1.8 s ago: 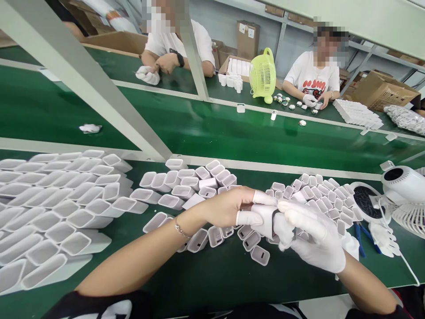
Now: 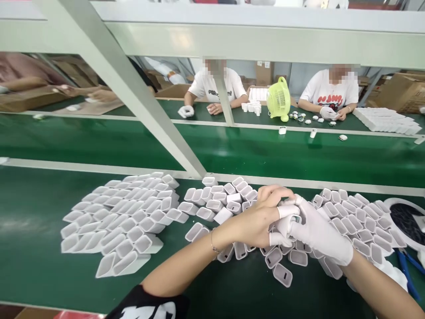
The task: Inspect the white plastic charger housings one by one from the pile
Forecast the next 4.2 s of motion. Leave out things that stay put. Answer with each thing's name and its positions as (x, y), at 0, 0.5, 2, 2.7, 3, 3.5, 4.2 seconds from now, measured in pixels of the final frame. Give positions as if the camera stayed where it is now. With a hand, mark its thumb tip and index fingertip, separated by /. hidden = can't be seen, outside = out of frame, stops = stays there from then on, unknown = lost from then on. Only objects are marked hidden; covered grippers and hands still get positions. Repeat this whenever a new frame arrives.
white plastic charger housing: (287, 222) (268, 230) (268, 251) (272, 253) (265, 203) (262, 188) (271, 183)
small charger circuit board: (293, 222) (268, 230) (270, 245) (279, 245) hidden hidden hidden
left hand: (295, 248)/(302, 216) (262, 264)/(281, 226) (260, 259)/(285, 255) (276, 254)/(283, 267) (261, 191)/(278, 185) (257, 170)/(263, 179) (275, 176)/(274, 177)

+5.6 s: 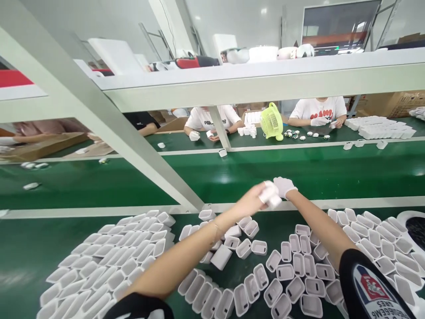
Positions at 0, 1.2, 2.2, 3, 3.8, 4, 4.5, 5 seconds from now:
white plastic charger housing: (271, 196) (259, 190) (294, 206) stops
small charger circuit board: hidden (315, 233) (264, 283) (261, 285) (258, 288) (261, 285) (263, 274) (265, 270)
left hand: (280, 196)/(277, 201) (264, 201)/(269, 189) (255, 263)/(276, 250) (256, 267)/(275, 251) (252, 267)/(274, 250) (254, 269)/(275, 249) (273, 283)/(278, 244) (276, 286)/(278, 245)
right hand: (271, 189)/(273, 185) (326, 220)/(322, 215) (283, 273)/(280, 282) (278, 271)/(276, 274) (279, 274)/(269, 270) (273, 280)/(262, 263) (259, 271)/(260, 232) (267, 260)/(262, 237)

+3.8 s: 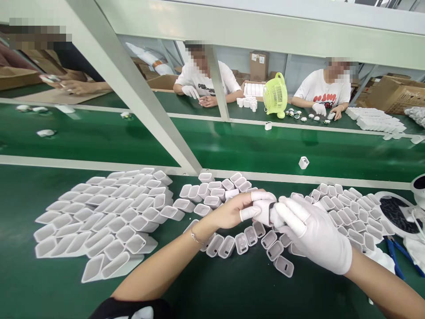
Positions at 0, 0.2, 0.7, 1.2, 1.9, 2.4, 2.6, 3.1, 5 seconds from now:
white plastic charger housing: (264, 212) (266, 212) (270, 214) (274, 211) (271, 202) (269, 179) (275, 178) (281, 181) (308, 161)
small charger circuit board: (276, 215) (276, 216) (274, 212) (277, 210) (267, 200) hidden hidden hidden hidden
left hand: (262, 210)/(277, 203) (263, 211)/(278, 203) (275, 227)/(285, 196) (280, 226)/(284, 197) (278, 213)/(275, 194) (269, 159)/(275, 175) (275, 159)/(281, 177) (279, 183)/(282, 181) (316, 139)/(315, 162)
right hand: (283, 218)/(274, 215) (277, 222)/(268, 210) (268, 214)/(265, 190) (274, 207)/(267, 192) (282, 207)/(280, 188) (311, 286)/(303, 271) (310, 288)/(302, 278) (312, 283)/(303, 274) (308, 281)/(300, 273)

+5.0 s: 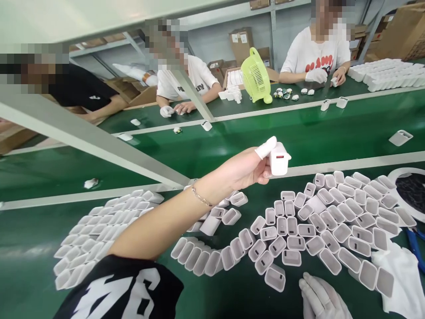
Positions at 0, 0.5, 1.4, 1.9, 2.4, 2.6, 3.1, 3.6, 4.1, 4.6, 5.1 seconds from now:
white plastic charger housing: (279, 160) (276, 155) outside outside outside outside outside (185, 241) (203, 207) (207, 268) (221, 315)
small charger circuit board: hidden hidden outside hidden hidden hidden hidden hidden hidden (231, 256) (230, 291)
left hand: (283, 128)/(289, 160) (274, 129)/(275, 148) outside outside outside outside outside/(146, 317) (173, 230)/(188, 216) (194, 190)/(204, 195) (235, 260)/(223, 232) outside/(245, 298)
right hand: (309, 288)/(299, 280) (308, 291)/(300, 279) (290, 307)/(277, 257) outside outside/(245, 308) (252, 317)/(243, 307) outside/(239, 312) outside outside outside (252, 303)/(235, 306)

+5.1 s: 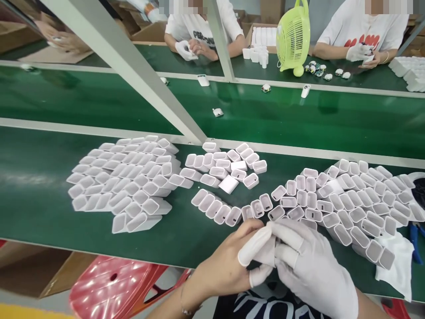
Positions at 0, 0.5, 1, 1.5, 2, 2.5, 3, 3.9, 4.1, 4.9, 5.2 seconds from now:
white plastic charger housing: (267, 249) (233, 259) (214, 243) (200, 231) stops
small charger circuit board: (273, 233) (263, 261) (280, 253) (283, 252) (275, 254) (275, 252) (274, 249) (279, 253) (280, 245) hidden hidden
white plastic charger housing: (233, 216) (233, 216) (233, 216) (235, 242) (256, 251) (259, 248) (261, 245) (273, 253) (277, 246) (246, 132) (240, 132)
small charger circuit board: (218, 113) (218, 113) (218, 113) (218, 113) (218, 113) (218, 113) (218, 113) (218, 113) (218, 113) (302, 119) (298, 129)
left hand: (267, 261)/(278, 243) (228, 263)/(234, 234) (220, 234)/(220, 211) (236, 246)/(244, 226) (259, 259)/(272, 234) (262, 253)/(270, 231) (264, 251)/(274, 229) (274, 266)/(286, 240) (278, 257)/(290, 236) (241, 119)/(245, 126) (242, 115)/(244, 124)
right hand: (286, 248)/(268, 248) (280, 255)/(267, 263) (284, 244)/(279, 237) (292, 244)/(288, 242) (287, 255)/(278, 259) (289, 251)/(275, 260) (288, 247)/(273, 257) (264, 253)/(258, 218) (269, 245)/(262, 216) (298, 124)/(305, 119) (300, 126)/(301, 127)

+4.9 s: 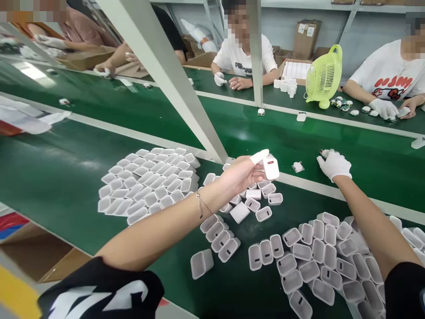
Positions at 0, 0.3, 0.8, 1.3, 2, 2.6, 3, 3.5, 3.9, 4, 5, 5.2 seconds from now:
small charger circuit board: hidden hidden hidden (260, 233) (241, 278) (189, 215) (206, 214) stops
white plastic charger housing: (270, 167) (266, 169) (258, 207) (256, 246) (206, 318) outside (213, 293) (259, 299) (267, 307) (267, 307) (274, 309) (270, 311)
small charger circuit board: (325, 154) (320, 163) hidden hidden (319, 217) stops
small charger circuit board: (297, 167) (297, 167) (312, 173) (310, 185) (306, 211) (306, 211) (305, 197) (292, 291) (295, 314) (294, 315) (281, 308) (276, 318)
left hand: (268, 154)/(271, 161) (271, 154)/(270, 161) (262, 203)/(259, 192) (259, 255)/(268, 220) (216, 318)/(214, 273) outside/(57, 296) (215, 308)/(211, 262) (263, 313)/(265, 273) (276, 318)/(282, 281) outside/(282, 282) outside/(281, 290) outside/(278, 288)
right hand: (319, 157)/(327, 154) (321, 161)/(322, 160) (304, 173)/(309, 170) (287, 213)/(279, 208) (235, 283)/(244, 295) (191, 214)/(203, 214) (299, 192)/(315, 196) (300, 286)/(303, 312) outside outside (259, 315)/(256, 287) (266, 317)/(270, 248)

